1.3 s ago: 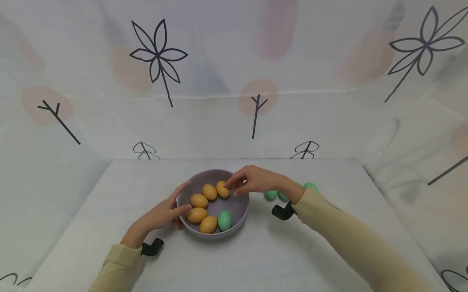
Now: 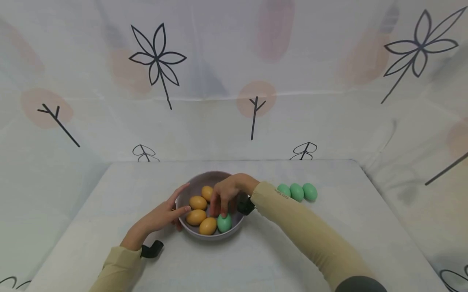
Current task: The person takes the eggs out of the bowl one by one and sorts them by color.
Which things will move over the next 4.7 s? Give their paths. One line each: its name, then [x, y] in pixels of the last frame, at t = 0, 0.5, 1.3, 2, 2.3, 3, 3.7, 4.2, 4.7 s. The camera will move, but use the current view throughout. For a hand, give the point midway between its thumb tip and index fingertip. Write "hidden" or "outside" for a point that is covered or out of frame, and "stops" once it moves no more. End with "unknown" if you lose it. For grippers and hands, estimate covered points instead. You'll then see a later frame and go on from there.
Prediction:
green egg: [224, 222] [225, 222] [226, 216] [236, 204] [244, 196] [268, 190] [293, 189] [313, 176] [326, 183]
right hand: [224, 218] [228, 220] [230, 215] [240, 202] [250, 196] [275, 188] [300, 188] [321, 176] [333, 180]

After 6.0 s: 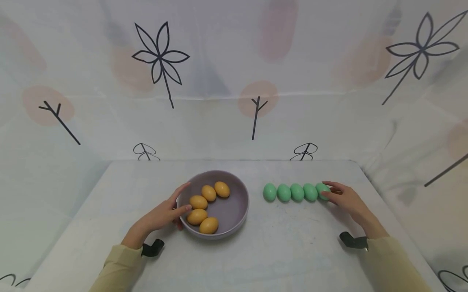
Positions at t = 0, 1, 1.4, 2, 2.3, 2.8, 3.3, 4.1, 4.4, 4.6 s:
right hand: [330, 188] [340, 181] [328, 173] [271, 173] [246, 175] [221, 174] [218, 185] [221, 195] stops

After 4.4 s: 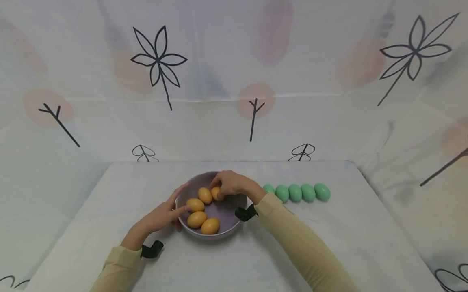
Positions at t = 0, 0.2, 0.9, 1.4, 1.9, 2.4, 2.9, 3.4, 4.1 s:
yellow egg: [217, 193] [217, 191] [237, 181] [262, 191] [274, 209] [272, 221] stops
right hand: [220, 194] [220, 193] [240, 182] [267, 191] [278, 209] [276, 221] [277, 221] [278, 215] [247, 188]

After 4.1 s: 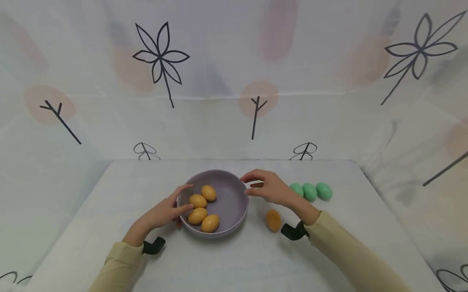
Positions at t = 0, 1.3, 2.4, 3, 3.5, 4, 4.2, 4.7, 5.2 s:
yellow egg: [208, 193] [209, 192] [210, 196] [212, 187] [234, 186] [270, 196] [277, 204] [290, 214] [289, 219]
right hand: [249, 187] [210, 193] [213, 197] [216, 188] [240, 185] [275, 197] [284, 203] [296, 213] [295, 217]

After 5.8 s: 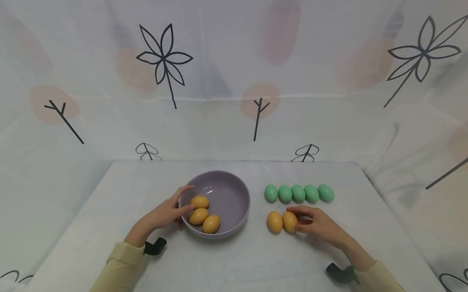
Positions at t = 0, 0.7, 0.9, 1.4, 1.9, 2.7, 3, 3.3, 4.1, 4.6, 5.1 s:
yellow egg: [200, 202] [200, 202] [200, 202] [200, 202] [200, 202] [199, 203] [199, 203] [200, 200] [239, 180] [290, 194] [308, 209]
right hand: [297, 219] [288, 196] [274, 189] [232, 180] [211, 182] [205, 203] [204, 203] [205, 200] [246, 180] [297, 193] [315, 209]

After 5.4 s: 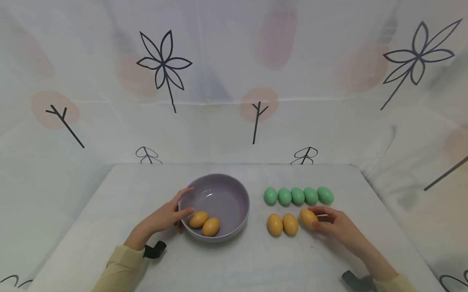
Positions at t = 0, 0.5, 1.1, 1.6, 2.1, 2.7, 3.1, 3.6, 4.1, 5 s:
yellow egg: [198, 220] [198, 220] [198, 220] [198, 220] [198, 220] [198, 220] [198, 220] [198, 220] [198, 220] [206, 205]
right hand: [316, 219] [314, 221] [314, 221] [315, 219] [302, 204] [257, 192] [225, 191] [202, 210] [202, 220] [211, 205]

